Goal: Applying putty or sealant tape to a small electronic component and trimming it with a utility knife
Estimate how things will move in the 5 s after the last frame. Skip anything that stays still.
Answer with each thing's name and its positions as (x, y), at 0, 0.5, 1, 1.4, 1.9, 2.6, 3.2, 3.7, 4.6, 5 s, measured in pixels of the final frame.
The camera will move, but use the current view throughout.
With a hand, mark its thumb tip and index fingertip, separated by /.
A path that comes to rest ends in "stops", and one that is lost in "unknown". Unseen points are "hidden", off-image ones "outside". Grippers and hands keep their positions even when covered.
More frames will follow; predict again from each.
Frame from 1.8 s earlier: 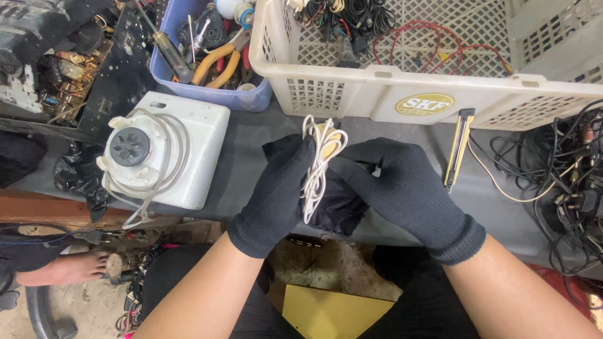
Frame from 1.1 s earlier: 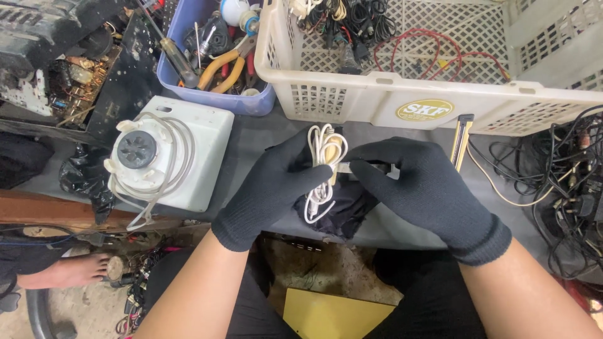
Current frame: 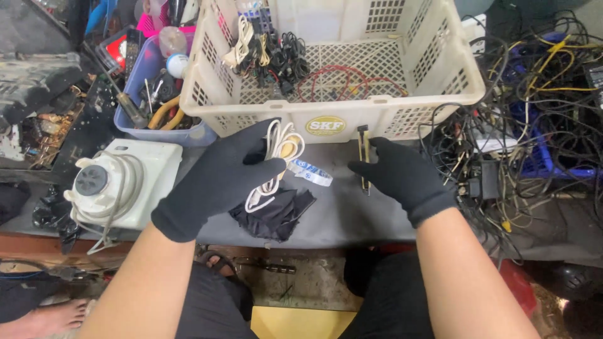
coiled white power cable: (277, 160) (362, 107) (364, 101) (359, 99) (364, 105) (366, 93) (359, 103) stops
thin tape roll with blue print: (311, 172) (348, 145) (350, 149) (352, 148) (352, 148) (345, 144) (357, 151) (354, 154) (351, 154) (336, 169)
yellow utility knife: (365, 158) (380, 165) (408, 163) (444, 120) (426, 104) (415, 108) (417, 108) (413, 112) (417, 114) (437, 109)
left hand: (280, 164)/(289, 132) (363, 112)/(383, 70) (367, 102)/(373, 77) (356, 98)/(364, 72) (354, 103)/(369, 76) (365, 96)/(383, 75) (361, 120)/(378, 85) (366, 129)/(376, 88) (368, 131)/(377, 88) (362, 130)/(378, 85)
right hand: (352, 163)/(370, 148) (365, 158)/(377, 143) (413, 142)/(400, 151) (471, 104)/(455, 91) (453, 85)/(436, 83) (427, 88)/(417, 87) (426, 89)/(416, 88) (417, 96)/(410, 94) (423, 97)/(416, 96) (449, 90)/(436, 92)

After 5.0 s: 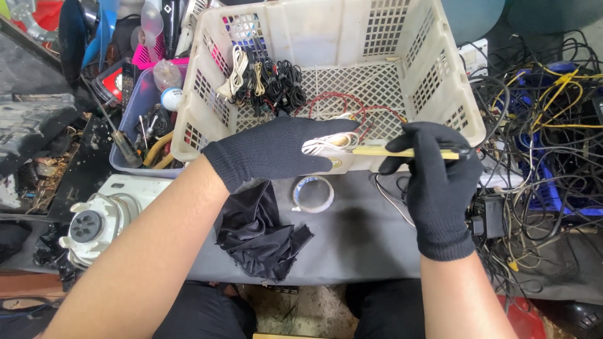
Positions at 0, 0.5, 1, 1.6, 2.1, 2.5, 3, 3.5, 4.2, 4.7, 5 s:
coiled white power cable: (331, 142) (327, 132) (322, 137) (318, 139) (311, 130) (311, 133) (305, 133) (314, 114) (229, 72) (223, 27) (242, 53)
yellow utility knife: (407, 153) (339, 198) (342, 212) stops
left hand: (334, 168)/(350, 119) (319, 165)/(343, 108) (314, 165)/(339, 114) (314, 154)/(333, 104) (312, 146)/(317, 89) (320, 149)/(320, 111) (315, 143)/(318, 102) (308, 131)/(314, 85) (231, 59)/(233, 63) (236, 47)/(215, 28) (239, 51)/(237, 39)
right hand: (419, 133)/(406, 132) (330, 207)/(341, 203) (335, 147)/(333, 124) (322, 147)/(326, 119) (322, 141)/(329, 109) (321, 143)/(315, 120) (314, 148)/(309, 122) (329, 135)/(344, 97) (305, 158)/(316, 105) (304, 160)/(313, 109) (304, 160)/(312, 113)

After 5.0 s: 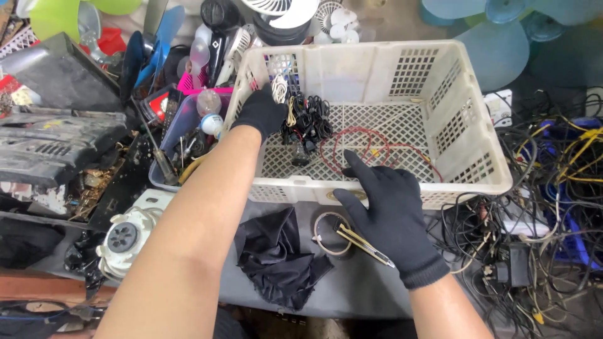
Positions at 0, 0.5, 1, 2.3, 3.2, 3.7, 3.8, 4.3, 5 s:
coiled white power cable: (279, 89) (267, 101) stops
thin tape roll with blue print: (333, 234) (333, 234) (328, 232) (316, 237) (300, 225) (296, 225) (295, 224) (299, 227) (295, 232)
yellow utility knife: (364, 244) (364, 244) (346, 233) (319, 226) (272, 225) stops
left hand: (276, 87)/(275, 76) (312, 214)/(310, 209) (320, 257)/(315, 251) (298, 247)/(300, 240) (289, 227)/(291, 208) (283, 220)/(283, 210) (283, 217)/(284, 209) (291, 225)/(292, 209) (284, 221)/(287, 225)
right hand: (336, 193)/(345, 150) (336, 204)/(333, 187) (338, 253)/(350, 236) (337, 231)/(338, 212) (298, 243)/(296, 228) (306, 244)/(303, 230) (306, 243)/(303, 229) (299, 246)/(296, 234) (303, 246)/(294, 237)

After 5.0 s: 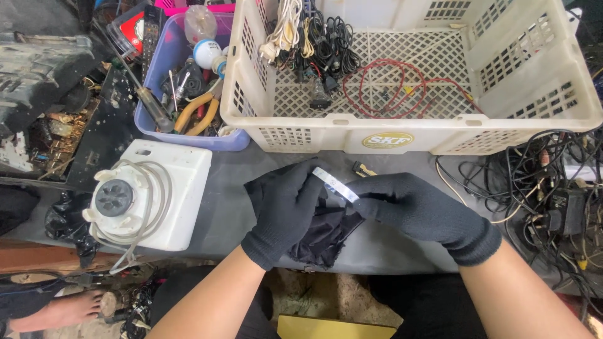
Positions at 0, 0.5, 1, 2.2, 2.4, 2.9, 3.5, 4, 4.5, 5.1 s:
thin tape roll with blue print: (334, 186) (336, 190) (331, 191) (329, 189) (327, 189) (323, 185) (326, 186) (333, 190) (332, 190) (336, 201)
left hand: (326, 173)/(327, 178) (333, 177)/(326, 166) (329, 173)/(323, 191) (326, 177)/(330, 153) (322, 174)/(324, 156) (321, 160)/(322, 152) (326, 173)/(326, 152) (332, 187)/(336, 161) (320, 175)/(318, 159) (328, 190)/(335, 183)
right hand: (354, 202)/(339, 192) (348, 209)/(338, 199) (347, 206)/(334, 193) (346, 201)/(336, 192) (337, 205)/(330, 196) (338, 204)/(332, 191) (341, 208)/(332, 198) (345, 209)/(337, 204) (345, 217)/(344, 211) (330, 219)/(344, 225)

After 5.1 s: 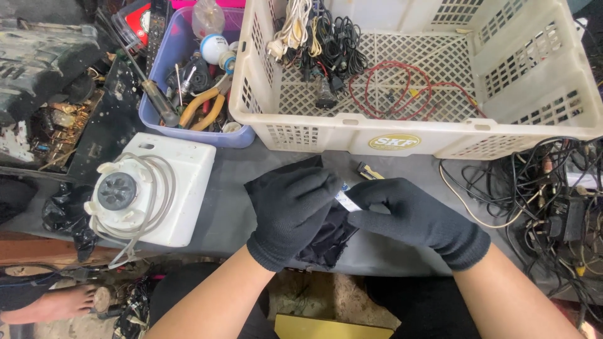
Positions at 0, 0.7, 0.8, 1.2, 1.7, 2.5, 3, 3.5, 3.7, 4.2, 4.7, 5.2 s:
thin tape roll with blue print: (346, 200) (341, 182) (339, 182) (342, 182) (337, 194) (331, 185) (336, 188) (347, 194) (348, 197) (348, 199) (345, 200) (344, 203)
left hand: (338, 189)/(345, 182) (331, 171)/(325, 164) (330, 169)/(322, 166) (341, 173)/(342, 169) (328, 176)/(335, 156) (336, 174)/(342, 156) (336, 172)/(331, 142) (353, 195)/(354, 165) (350, 196)/(349, 170) (336, 204)/(340, 182) (343, 198)/(343, 181) (336, 202)/(346, 180)
right hand: (340, 218)/(353, 225) (352, 189)/(351, 206) (352, 191)/(347, 199) (354, 207)/(342, 198) (351, 217)/(339, 209) (351, 212)/(339, 198) (351, 212)/(342, 194) (358, 207)/(349, 193) (367, 207)/(357, 192) (367, 208)/(358, 194) (362, 215)/(352, 197) (358, 222)/(351, 203)

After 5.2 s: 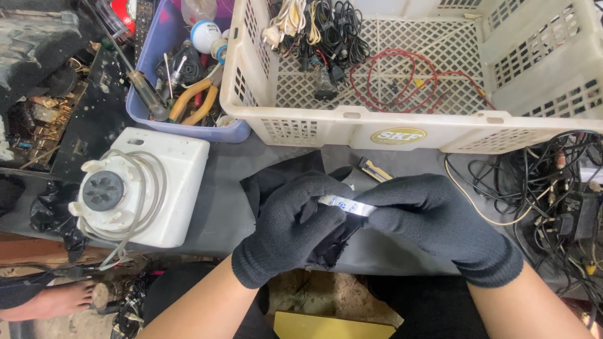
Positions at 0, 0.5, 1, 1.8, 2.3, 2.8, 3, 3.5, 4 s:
left hand: (336, 204)/(347, 179) (345, 207)/(343, 183) (344, 204)/(340, 182) (342, 200)/(337, 182) (341, 202)/(335, 187) (351, 204)/(350, 187) (351, 210)/(351, 186) (326, 205)/(328, 203) (312, 195)/(318, 201)
right hand: (360, 225)/(353, 204) (354, 220)/(344, 200) (354, 227)/(339, 208) (354, 229)/(343, 217) (364, 230)/(345, 210) (363, 222)/(352, 209) (362, 220)/(352, 210) (361, 221)/(344, 206) (364, 221)/(346, 204)

